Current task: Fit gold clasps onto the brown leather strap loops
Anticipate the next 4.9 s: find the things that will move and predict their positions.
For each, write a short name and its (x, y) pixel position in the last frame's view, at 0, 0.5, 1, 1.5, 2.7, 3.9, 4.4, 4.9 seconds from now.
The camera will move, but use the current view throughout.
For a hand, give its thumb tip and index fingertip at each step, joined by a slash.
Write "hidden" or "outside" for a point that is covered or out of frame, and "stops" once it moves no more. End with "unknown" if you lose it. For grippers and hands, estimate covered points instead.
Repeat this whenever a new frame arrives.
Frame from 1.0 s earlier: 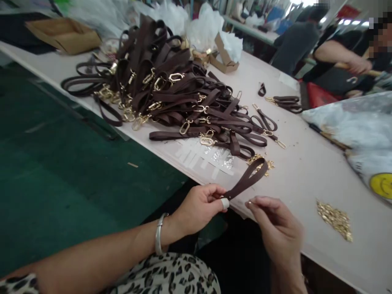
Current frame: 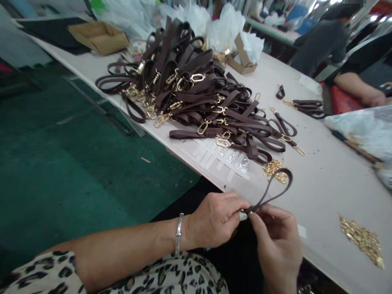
brown leather strap loop with gold clasp: (222, 125) (222, 125) (226, 122) (247, 121) (260, 170) (250, 184) (244, 192) (244, 189)
left hand: (238, 215)/(250, 216) (221, 152)/(227, 143) (213, 122)/(215, 117) (209, 120)/(216, 114) (244, 194)/(256, 184) (241, 209)/(236, 198) (229, 201)/(229, 193) (227, 204)/(227, 201)

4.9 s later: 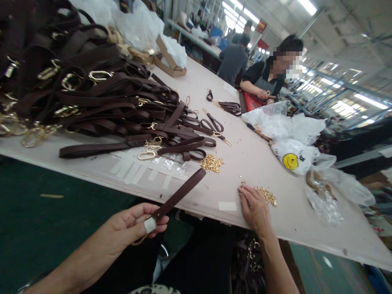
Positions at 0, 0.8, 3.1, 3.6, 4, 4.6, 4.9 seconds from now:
brown leather strap loop with gold clasp: (179, 194) (186, 188) hidden hidden hidden hidden hidden
brown leather strap loop with gold clasp: (178, 148) (178, 148) (182, 146) (167, 157) (180, 173) (195, 180) (195, 184)
left hand: (158, 219)/(162, 214) (167, 213)/(167, 212) (152, 154)/(157, 151) (146, 175)/(153, 184) (170, 197)/(174, 177) (176, 208)/(186, 199) (169, 213)/(185, 204)
right hand: (242, 196)/(237, 192) (239, 179)/(239, 177) (242, 236)/(244, 223) (195, 179)/(198, 169) (198, 190)/(201, 186) (182, 205)/(184, 203) (181, 206)/(187, 206)

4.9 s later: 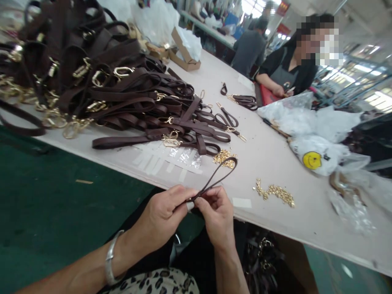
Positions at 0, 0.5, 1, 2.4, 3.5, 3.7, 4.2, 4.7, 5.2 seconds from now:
brown leather strap loop with gold clasp: (213, 178) (213, 178) (213, 184) (226, 201) hidden hidden hidden hidden hidden
long brown leather strap with gold clasp: (126, 140) (126, 140) (126, 140) hidden (140, 136) (149, 145) (138, 165) (177, 196) (173, 206)
left hand: (189, 203)/(204, 196) (194, 197)/(198, 188) (201, 207)/(202, 199) (207, 222)/(209, 207) (142, 144)/(146, 141) (136, 150)/(143, 146) (136, 175)/(150, 167) (180, 208)/(188, 189) (180, 220)/(195, 198)
right hand: (200, 197)/(206, 198) (261, 191)/(257, 186) (261, 192)/(257, 189) (218, 218)/(231, 208) unknown

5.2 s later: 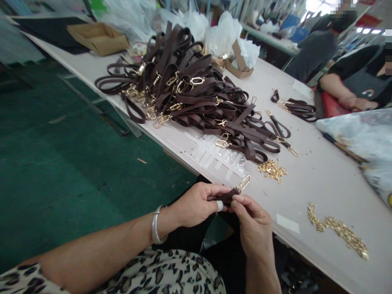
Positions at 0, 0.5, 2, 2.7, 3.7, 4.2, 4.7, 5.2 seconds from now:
long brown leather strap with gold clasp: (225, 197) (227, 204) (226, 200) (230, 200) (236, 205) hidden hidden hidden
brown leather strap loop with gold clasp: (250, 151) (250, 151) (250, 151) (250, 151) (250, 151) (250, 151) (249, 151) (249, 162)
left hand: (227, 212)/(243, 196) (224, 210)/(242, 201) (232, 208)/(231, 203) (232, 207)/(233, 203) (227, 210)/(240, 209) (239, 169)/(242, 166) (228, 148)/(226, 150) (225, 172)/(225, 173)
right hand: (233, 202)/(234, 199) (236, 206)/(242, 207) (306, 218)/(301, 211) (290, 211)/(291, 207) (243, 213)/(250, 214) unknown

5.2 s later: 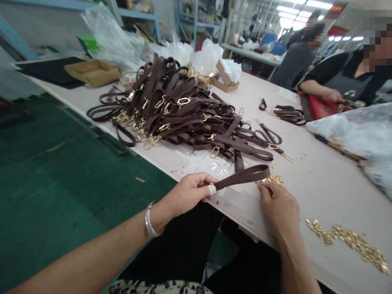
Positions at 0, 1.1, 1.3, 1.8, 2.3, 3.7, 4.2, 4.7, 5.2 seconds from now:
brown leather strap loop with gold clasp: (241, 176) (256, 192) (259, 200) (243, 195) (247, 201) hidden hidden hidden hidden
brown leather strap loop with gold clasp: hidden hidden hidden hidden hidden hidden (174, 133) (184, 128) (221, 159)
left hand: (216, 191)/(217, 191) (225, 218)/(240, 208) (230, 223)/(244, 217) (233, 230)/(240, 232) (236, 230)/(242, 213) (251, 249)/(251, 240) (152, 146)/(155, 138) (164, 141)/(166, 139) (195, 169)/(203, 166)
right hand: (262, 186)/(260, 185) (236, 215)/(239, 216) (238, 217)/(245, 220) (293, 222)/(289, 216) (283, 227)/(284, 222) unknown

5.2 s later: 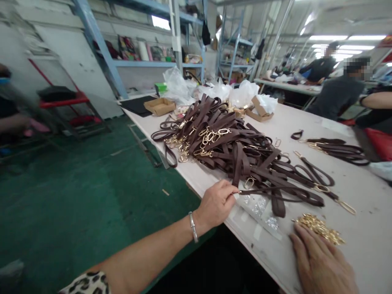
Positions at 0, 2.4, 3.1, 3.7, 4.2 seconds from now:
brown leather strap loop with gold clasp: (260, 192) (277, 228) (294, 238) (314, 265) (303, 252)
left hand: (232, 196)/(240, 195) (276, 256)/(269, 245) (275, 275)/(284, 260) (282, 290)/(293, 270) (275, 263)/(282, 261)
right hand: (299, 251)/(291, 236) (335, 258)/(324, 259) (282, 274)/(277, 270) outside outside

